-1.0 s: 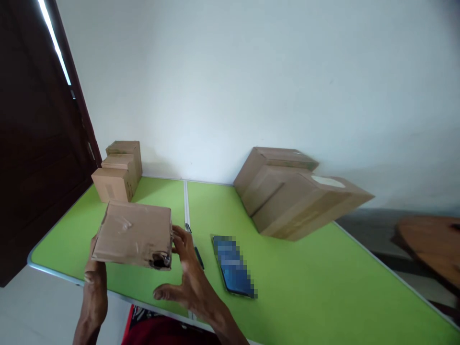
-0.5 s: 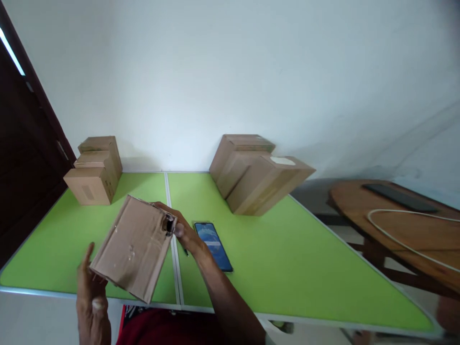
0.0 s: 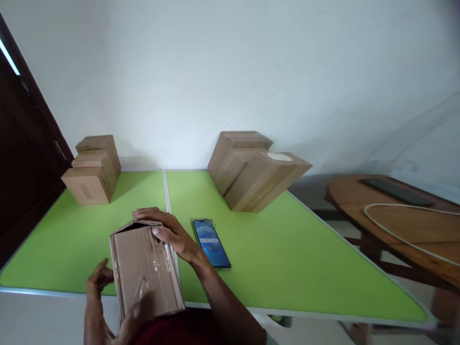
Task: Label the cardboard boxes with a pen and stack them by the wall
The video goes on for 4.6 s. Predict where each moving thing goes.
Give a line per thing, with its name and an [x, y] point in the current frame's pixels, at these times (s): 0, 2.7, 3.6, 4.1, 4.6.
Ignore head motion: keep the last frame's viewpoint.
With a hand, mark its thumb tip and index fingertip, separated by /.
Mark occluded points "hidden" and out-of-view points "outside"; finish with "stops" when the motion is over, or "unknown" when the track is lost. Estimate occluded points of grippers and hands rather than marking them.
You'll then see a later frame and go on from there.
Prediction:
taped cardboard box with torn corner: [146, 270] [150, 267] [154, 277] [152, 275] [154, 268]
black and silver pen: hidden [211, 217] [225, 254] [203, 210] [184, 229]
left hand: [132, 292]/[109, 260] [139, 242]/[133, 235] [136, 241]/[140, 237] [132, 245]/[137, 240] [132, 246]/[135, 240]
right hand: [151, 231]/[132, 222] [187, 218]/[187, 227] [179, 253]/[173, 258] [185, 222]/[186, 230] [186, 240]/[188, 238]

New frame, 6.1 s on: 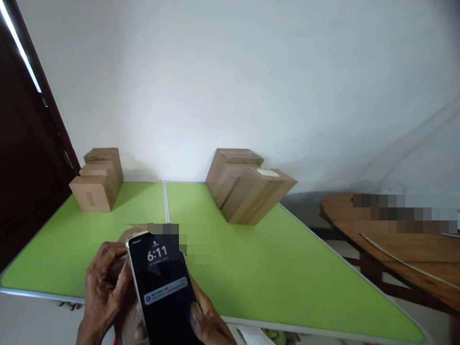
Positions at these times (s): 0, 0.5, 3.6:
taped cardboard box with torn corner: [129, 287] [137, 286] [280, 267]
smartphone: [164, 289] [177, 281] [196, 239]
left hand: [129, 257]/[134, 253] [127, 257]/[134, 251] [266, 269]/[244, 229]
right hand: [189, 303]/[162, 265] [201, 290]/[169, 262] [295, 276]/[244, 265]

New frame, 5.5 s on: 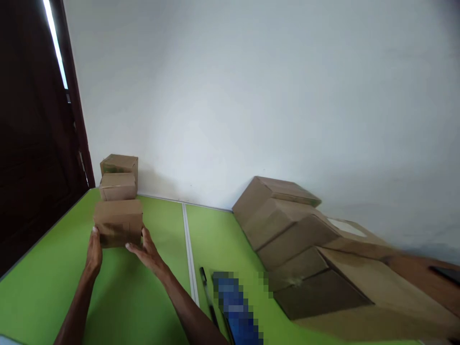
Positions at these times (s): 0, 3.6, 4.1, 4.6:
brown cardboard box with round hole: [119, 222] hidden hidden outside
black and silver pen: [208, 298] [208, 298] [223, 297] [244, 296]
right hand: [124, 243]/[140, 225] [207, 297]/[209, 287] unknown

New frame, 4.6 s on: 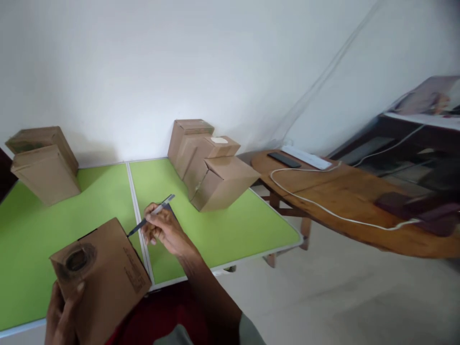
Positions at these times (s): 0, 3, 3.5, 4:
brown cardboard box with round hole: [102, 278] [107, 282] [134, 265] [142, 261]
black and silver pen: [151, 215] [144, 224] stops
smartphone: [167, 211] [182, 245] [99, 306] [105, 298]
left hand: [86, 276]/[77, 266] [78, 283]/[77, 272] [93, 296]/[97, 275] [102, 292]/[102, 274]
right hand: [136, 215]/[142, 224] [180, 243]/[177, 240] [120, 291]/[103, 271] [136, 273]/[106, 280]

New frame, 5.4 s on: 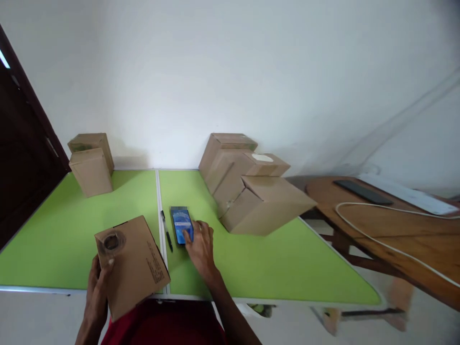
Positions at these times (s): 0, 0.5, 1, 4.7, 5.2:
brown cardboard box with round hole: [132, 265] [119, 261] [247, 240] [276, 227] [276, 227]
pale cardboard box with dark damaged corner: [91, 172] [91, 172] [91, 172] [149, 247] [147, 244]
smartphone: [182, 225] [187, 216] stops
right hand: [182, 229]/[181, 225] [151, 303]/[155, 234] [275, 257]/[287, 227] unknown

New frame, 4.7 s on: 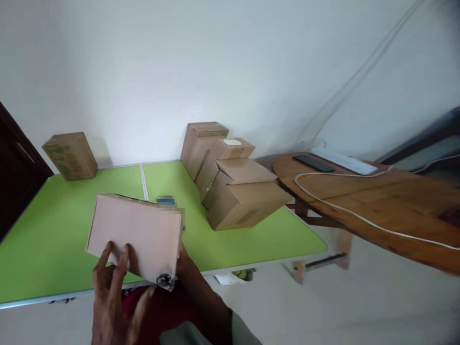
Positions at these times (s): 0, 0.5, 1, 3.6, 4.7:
pale cardboard box with dark damaged corner: [135, 240] [135, 238] hidden [135, 233] [126, 237]
black and silver pen: [152, 209] [152, 209] [152, 209] [160, 206] [171, 224]
left hand: [143, 283]/[126, 250] [131, 267]/[108, 247] unknown

